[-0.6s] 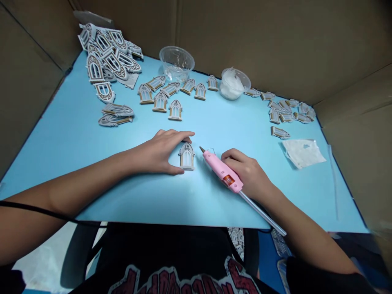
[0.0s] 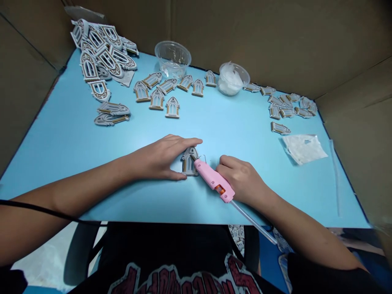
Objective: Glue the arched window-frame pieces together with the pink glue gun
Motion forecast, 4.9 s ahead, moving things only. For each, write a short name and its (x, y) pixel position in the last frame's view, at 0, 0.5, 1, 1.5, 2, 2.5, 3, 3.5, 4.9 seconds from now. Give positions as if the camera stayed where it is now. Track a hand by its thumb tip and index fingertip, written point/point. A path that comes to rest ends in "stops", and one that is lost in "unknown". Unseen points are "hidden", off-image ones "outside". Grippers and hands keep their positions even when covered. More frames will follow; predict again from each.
pink glue gun: (214, 180) (214, 181) (216, 179) (214, 179) (216, 178) (216, 178) (227, 159) (232, 154) (216, 178)
white and gold arched window piece: (190, 162) (190, 162) (191, 159) (190, 159) (191, 157) (191, 157) (188, 155) (181, 148) (192, 159)
left hand: (184, 174)/(202, 143) (184, 175)/(201, 144) (186, 174)/(198, 143) (188, 174)/(196, 143) (190, 172)/(196, 144) (193, 168)/(196, 146) (191, 165)/(198, 140) (176, 156)/(186, 125) (194, 175)/(201, 145)
right hand: (220, 171)/(223, 182) (221, 172)/(224, 183) (222, 171)/(225, 183) (219, 173)/(220, 181) (220, 172)/(221, 180) (221, 172)/(221, 180) (232, 165)/(232, 169) (235, 160)/(237, 165) (223, 170)/(223, 181)

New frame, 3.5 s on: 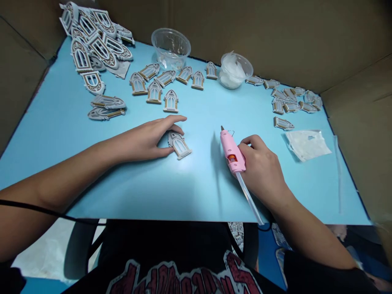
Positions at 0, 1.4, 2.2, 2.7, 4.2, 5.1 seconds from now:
pink glue gun: (232, 151) (216, 176) (218, 177) (218, 177) (215, 174) (241, 144)
white and gold arched window piece: (179, 145) (191, 156) (192, 156) (192, 156) (191, 154) hidden
left hand: (175, 153)/(184, 121) (192, 172)/(199, 142) (191, 172)/(199, 140) (191, 172)/(197, 138) (193, 167)/(199, 142) (188, 161)/(187, 127)
right hand: (235, 157)/(237, 162) (223, 167)/(222, 179) (224, 167)/(226, 181) (226, 167)/(228, 181) (221, 168)/(219, 175) (240, 151)/(243, 153)

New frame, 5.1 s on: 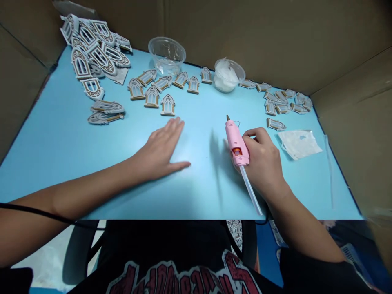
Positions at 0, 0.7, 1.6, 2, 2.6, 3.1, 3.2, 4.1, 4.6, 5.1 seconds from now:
pink glue gun: (236, 144) (232, 146) (229, 149) (227, 151) (225, 169) (218, 176) (217, 179) (217, 176) stops
white and gold arched window piece: (168, 105) (166, 157) (199, 170) (200, 167) (184, 154) (189, 152) (189, 153) (190, 151) stops
left hand: (186, 162)/(184, 129) (178, 157)/(175, 123) (190, 173)/(192, 157) (193, 171)/(191, 152) (184, 171)/(191, 132) (187, 166)/(194, 134) stops
right hand: (236, 151)/(238, 153) (230, 151)/(234, 154) (229, 156)/(229, 156) (226, 157)/(227, 158) (222, 165)/(224, 173) (215, 172)/(220, 181) (216, 171)/(220, 182) (221, 169)/(222, 182) (219, 169)/(218, 178) (220, 169)/(217, 176)

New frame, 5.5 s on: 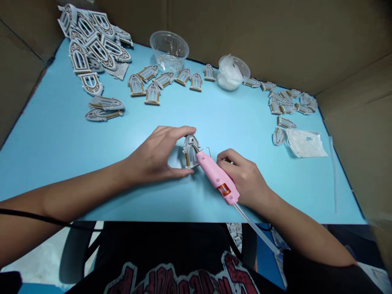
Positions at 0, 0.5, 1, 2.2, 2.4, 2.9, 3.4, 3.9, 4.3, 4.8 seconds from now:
pink glue gun: (218, 177) (217, 177) (213, 179) (221, 167) (224, 167) (219, 180) (217, 182) (217, 181) stops
white and gold arched window piece: (192, 152) (190, 152) (190, 158) (178, 151) (178, 150) (190, 158) stops
left hand: (190, 166)/(197, 134) (191, 166)/(196, 133) (192, 168)/(200, 146) (176, 170)/(187, 134) (178, 166)/(185, 129) (189, 175)/(195, 145) (194, 177)/(197, 148) (192, 177)/(195, 147) stops
right hand: (221, 171)/(219, 177) (222, 171)/(220, 178) (223, 170)/(220, 174) (223, 168)/(224, 172) (224, 166)/(221, 168) (224, 169)/(220, 180) (226, 166)/(221, 177) stops

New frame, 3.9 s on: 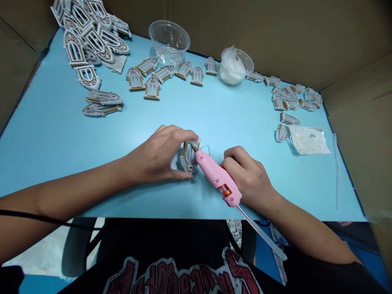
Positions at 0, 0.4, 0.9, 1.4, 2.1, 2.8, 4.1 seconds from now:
pink glue gun: (218, 177) (219, 176) (220, 176) (221, 175) (219, 175) (214, 176) (237, 145)
white and gold arched window piece: (190, 155) (190, 155) (190, 155) (189, 153) (189, 153) (188, 154) (270, 103)
left hand: (193, 173)/(197, 143) (192, 172)/(197, 143) (192, 171)/(197, 142) (193, 170)/(197, 141) (193, 169)/(197, 140) (193, 171)/(196, 138) (163, 116)/(156, 93)
right hand: (229, 163)/(223, 174) (229, 162)/(223, 173) (230, 162)/(225, 174) (231, 163)/(226, 174) (229, 163)/(223, 171) (228, 163)/(224, 172) (239, 153)/(242, 153)

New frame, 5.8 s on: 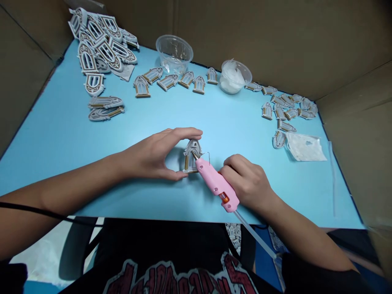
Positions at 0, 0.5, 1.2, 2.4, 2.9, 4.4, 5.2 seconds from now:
pink glue gun: (217, 185) (219, 185) (219, 186) (220, 182) (219, 181) (219, 179) (234, 150)
white and gold arched window piece: (192, 157) (193, 158) (196, 159) (200, 152) (199, 152) (199, 149) (191, 152)
left hand: (185, 171)/(201, 137) (186, 173)/(201, 137) (186, 173)/(203, 136) (190, 169)/(200, 133) (190, 169)/(201, 133) (192, 166)/(203, 133) (184, 164)/(191, 130)
right hand: (226, 168)/(226, 182) (228, 167)/(228, 183) (228, 168)/(229, 183) (230, 167)/(228, 180) (230, 166)/(226, 177) (229, 165)/(222, 171) (235, 156)/(236, 156)

